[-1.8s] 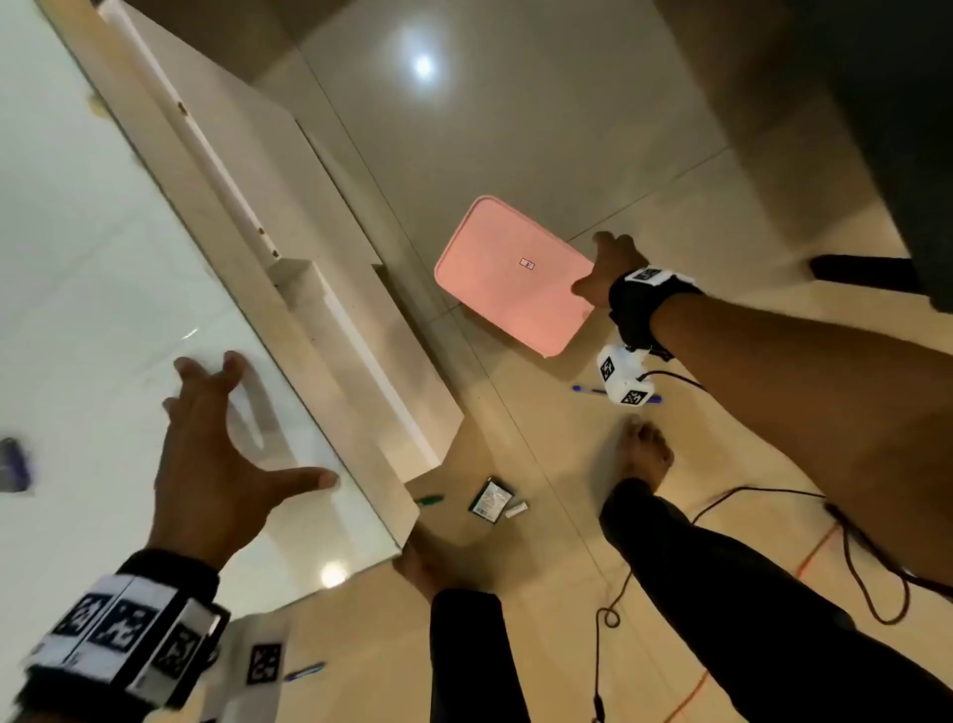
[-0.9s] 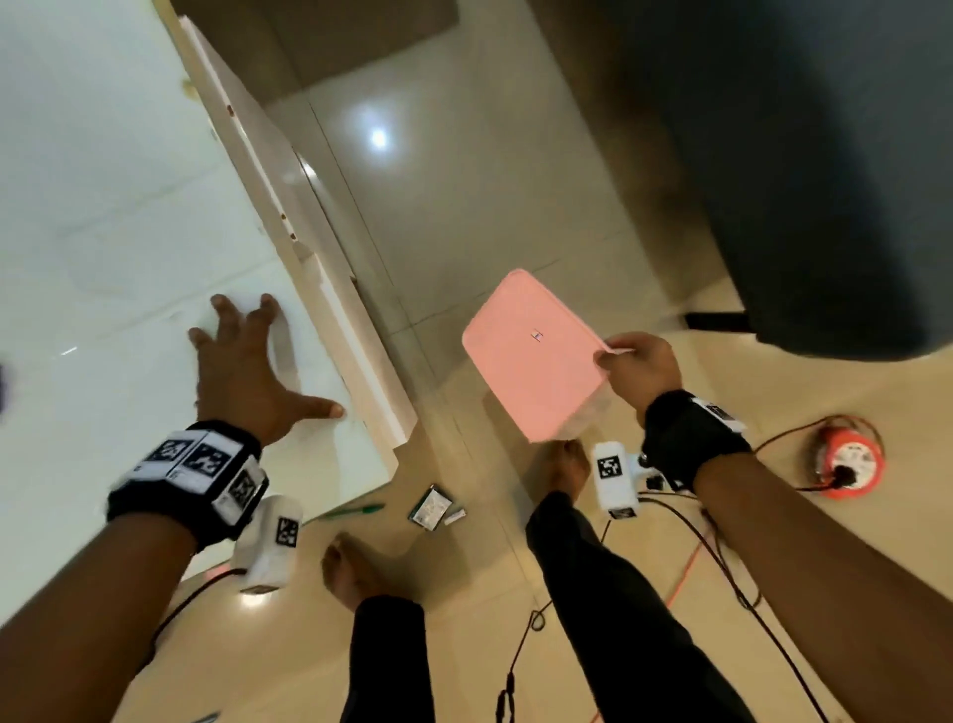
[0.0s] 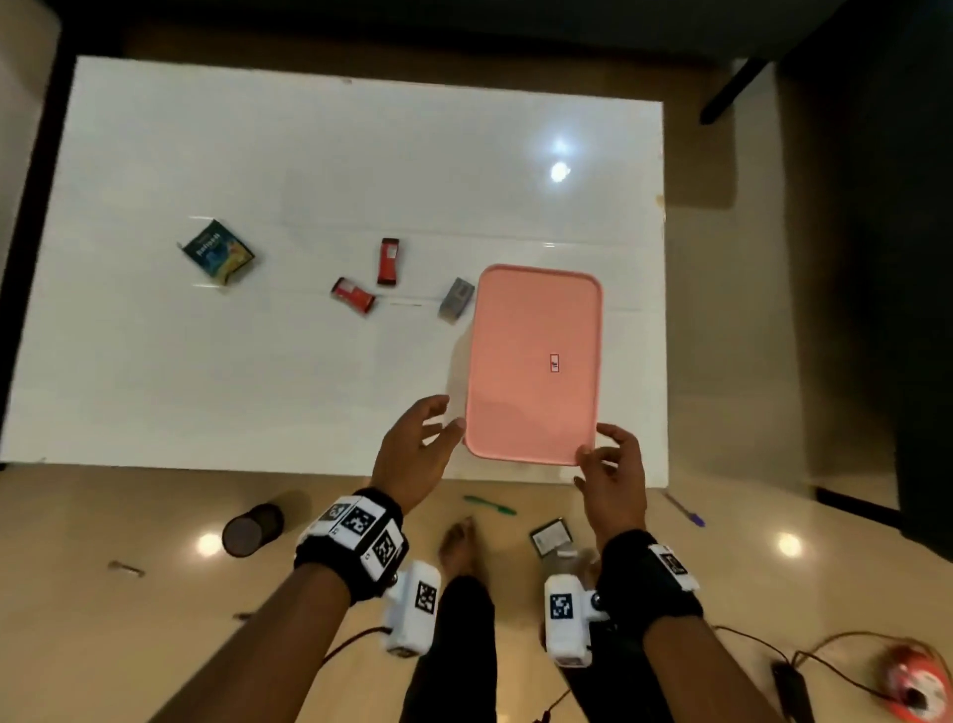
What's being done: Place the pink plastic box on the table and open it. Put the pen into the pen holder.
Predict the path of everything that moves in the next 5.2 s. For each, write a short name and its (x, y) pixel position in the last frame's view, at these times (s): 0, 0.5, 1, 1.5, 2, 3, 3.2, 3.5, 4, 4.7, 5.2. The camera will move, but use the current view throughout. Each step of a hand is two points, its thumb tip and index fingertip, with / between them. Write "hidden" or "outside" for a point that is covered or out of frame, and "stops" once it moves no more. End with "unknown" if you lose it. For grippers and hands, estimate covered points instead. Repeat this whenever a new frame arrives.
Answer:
large pink lid: (535, 364) (535, 362) (532, 359) (532, 359) (571, 340) (593, 371) stops
small pink lid: hidden hidden (390, 482) (390, 482) (390, 482) (390, 482) (390, 482) (390, 482) (390, 482) (353, 552) (297, 434)
left hand: (461, 420)/(449, 399) (459, 420)/(477, 388) (466, 426)/(481, 390) (471, 403)/(491, 395) (481, 436)/(471, 394) (421, 423)/(417, 403) (409, 452)/(407, 442) (378, 588)/(386, 577) (339, 569)/(344, 564) (328, 612)/(310, 536) (283, 487)/(271, 419)
right hand: (581, 449)/(592, 429) (464, 460)/(488, 379) (470, 451)/(483, 375) (472, 467)/(485, 382) (559, 466)/(550, 380) (651, 432)/(667, 406) (633, 474)/(626, 455) (520, 619)/(508, 613) (393, 534)/(383, 490) (318, 614)/(335, 533) (266, 493)/(271, 414)

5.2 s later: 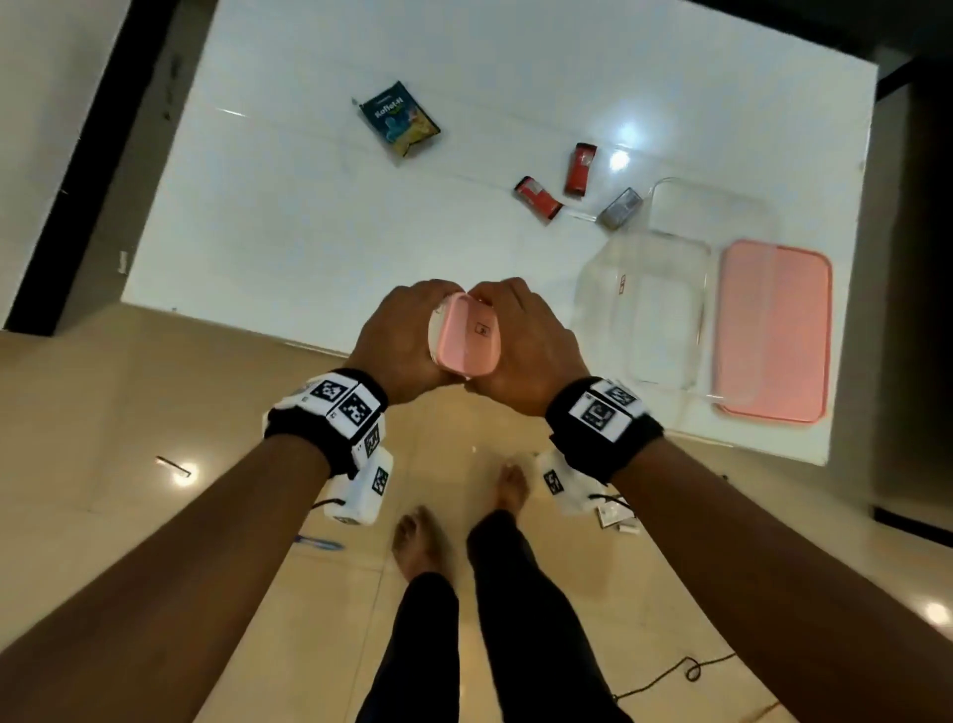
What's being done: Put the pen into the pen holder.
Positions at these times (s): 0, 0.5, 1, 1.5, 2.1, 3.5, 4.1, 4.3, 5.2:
small pink lid: (468, 335) (496, 253) (511, 288) (521, 302) stops
small clear plastic box: (442, 331) (390, 289) (426, 286) (435, 288) (435, 288) (435, 288) (435, 288) (435, 288) hidden
black mesh pen holder: (316, 447) (316, 447) (316, 447) (316, 447) (316, 447) (266, 337) (305, 244) (305, 244) hidden
blue grip pen: (317, 543) (317, 543) (317, 543) (317, 543) (317, 543) (317, 543) (317, 543) (317, 543) (301, 527)
left hand: (481, 381)/(464, 308) (424, 321)/(358, 289) (446, 343)/(372, 291) (410, 384)/(370, 327) (201, 510)/(214, 496) (258, 385)/(240, 301) (284, 348)/(263, 315) (290, 481)/(294, 470) (330, 536)/(319, 531)
right hand: (459, 385)/(474, 300) (527, 287)/(507, 253) (498, 323)/(520, 274) (488, 346)/(534, 286) (332, 524)/(329, 517) (252, 362)/(305, 314) (400, 465)/(397, 461) (424, 508)/(422, 508) (531, 477)/(551, 471)

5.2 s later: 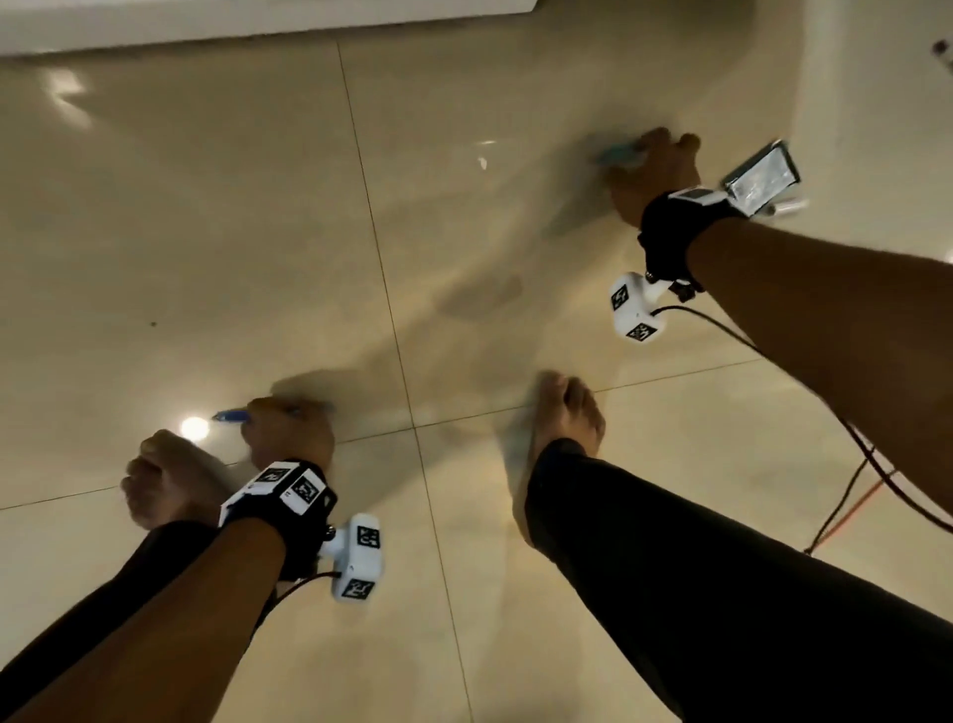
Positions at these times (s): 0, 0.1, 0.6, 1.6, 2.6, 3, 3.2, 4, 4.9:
blue grip pen: (241, 416) (290, 373) (409, 219) outside outside outside outside hidden hidden
green pen: (622, 154) (652, 160) (581, 242) outside outside outside outside hidden hidden
left hand: (302, 410)/(283, 412) (320, 400)/(318, 388) (419, 272)/(414, 236) outside outside outside outside unknown
right hand: (606, 176)/(636, 154) (591, 188)/(613, 184) (587, 287)/(595, 258) outside outside outside outside unknown

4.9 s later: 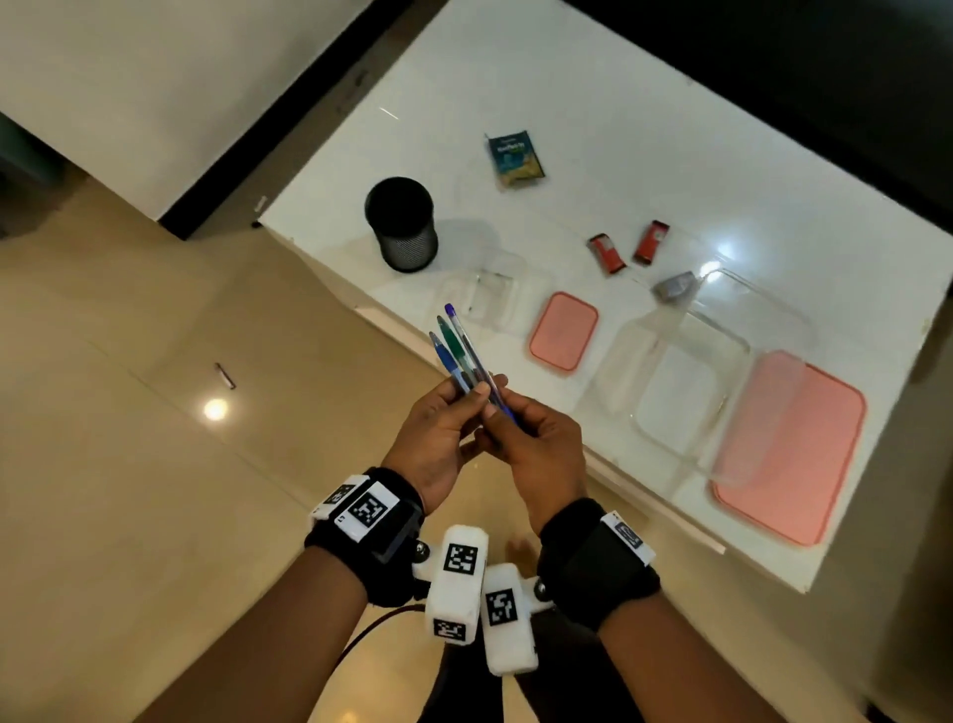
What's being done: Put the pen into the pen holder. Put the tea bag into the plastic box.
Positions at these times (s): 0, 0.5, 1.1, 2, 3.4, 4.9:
black mesh pen holder: (402, 224) (402, 224) (407, 208) (408, 201) (418, 226) (403, 227)
blue grip pen: (453, 367) (414, 203) (421, 190) (455, 149) (432, 205) hidden
green pen: (460, 355) (418, 184) (418, 165) (454, 126) (435, 188) hidden
clear pen with purple-blue cap: (478, 359) (427, 181) (435, 161) (480, 115) (451, 184) (424, 169)
left hand: (486, 390)/(500, 379) (399, 263)/(359, 215) (425, 223)/(398, 182) (410, 217)/(397, 167) (430, 241)/(416, 200) (559, 187)/(541, 167)
right hand: (488, 412)/(485, 389) (441, 185)/(435, 185) (450, 155)/(445, 163) (495, 136)/(484, 114) (465, 182)/(460, 186) (617, 229)/(619, 237)

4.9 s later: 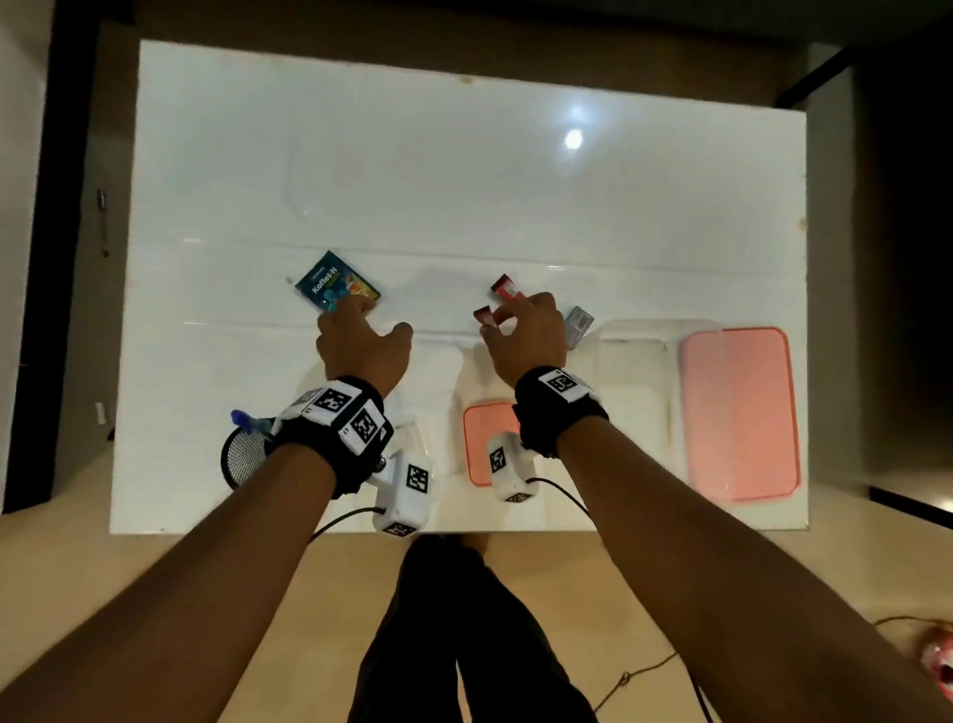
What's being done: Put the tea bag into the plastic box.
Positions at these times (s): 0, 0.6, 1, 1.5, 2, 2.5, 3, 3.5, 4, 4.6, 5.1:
teal and yellow tea sachet: (337, 285) (362, 295) (468, 321) (591, 378) (616, 358) (602, 363) stops
small red packet: (487, 318) (476, 321) (640, 404) (627, 369) stops
small red packet: (506, 291) (496, 311) (651, 386) (634, 362) (632, 353) stops
small gray packet: (576, 325) (576, 325) (576, 325) (576, 325) (576, 325) (576, 325) (553, 327) (543, 284) (661, 363) (655, 356) (655, 356)
left hand: (401, 323)/(368, 303) (383, 305)/(367, 311) (477, 330)/(483, 304) (611, 395)/(613, 353) (653, 387)/(640, 343) (603, 339)/(600, 327) (571, 342)/(581, 303) (576, 306)/(551, 269) (673, 380)/(663, 357) (669, 385)/(666, 379) (585, 524)/(595, 527)
right hand: (484, 320)/(491, 322) (476, 333)/(494, 342) (635, 400)/(644, 387) (647, 383)/(646, 360) (651, 414)/(648, 400) (659, 400)/(654, 386) (606, 421)/(600, 384) (673, 393)/(670, 367) (728, 384)/(709, 385) (729, 383)/(708, 388) (730, 518)/(721, 523)

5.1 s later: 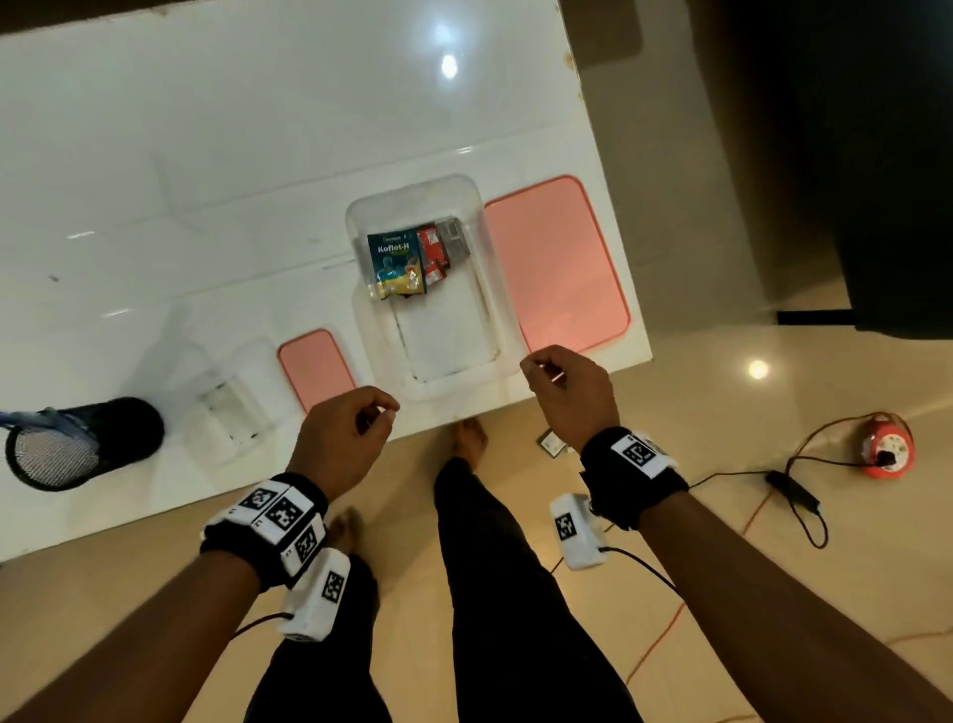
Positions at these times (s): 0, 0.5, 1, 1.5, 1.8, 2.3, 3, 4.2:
teal and yellow tea sachet: (552, 443) (552, 443) (552, 443) (552, 443) (552, 443) (563, 452) (560, 454) (573, 390)
small white eraser-like piece: hidden (577, 449) (577, 449) (577, 449) (576, 449) (582, 473) hidden (610, 415)
left hand: (389, 413)/(398, 412) (366, 579)/(373, 580) (468, 591)/(478, 590) (562, 493)/(566, 488) (550, 452)/(554, 425) (551, 445)/(557, 433) (543, 466)/(552, 452) (553, 393)/(548, 381)
right hand: (529, 364)/(526, 372) (468, 572)/(468, 572) (534, 619)/(536, 630) (593, 494)/(591, 492) (584, 447)/(593, 445) (576, 468)/(574, 467) (555, 460)/(561, 474) (578, 403)/(573, 395)

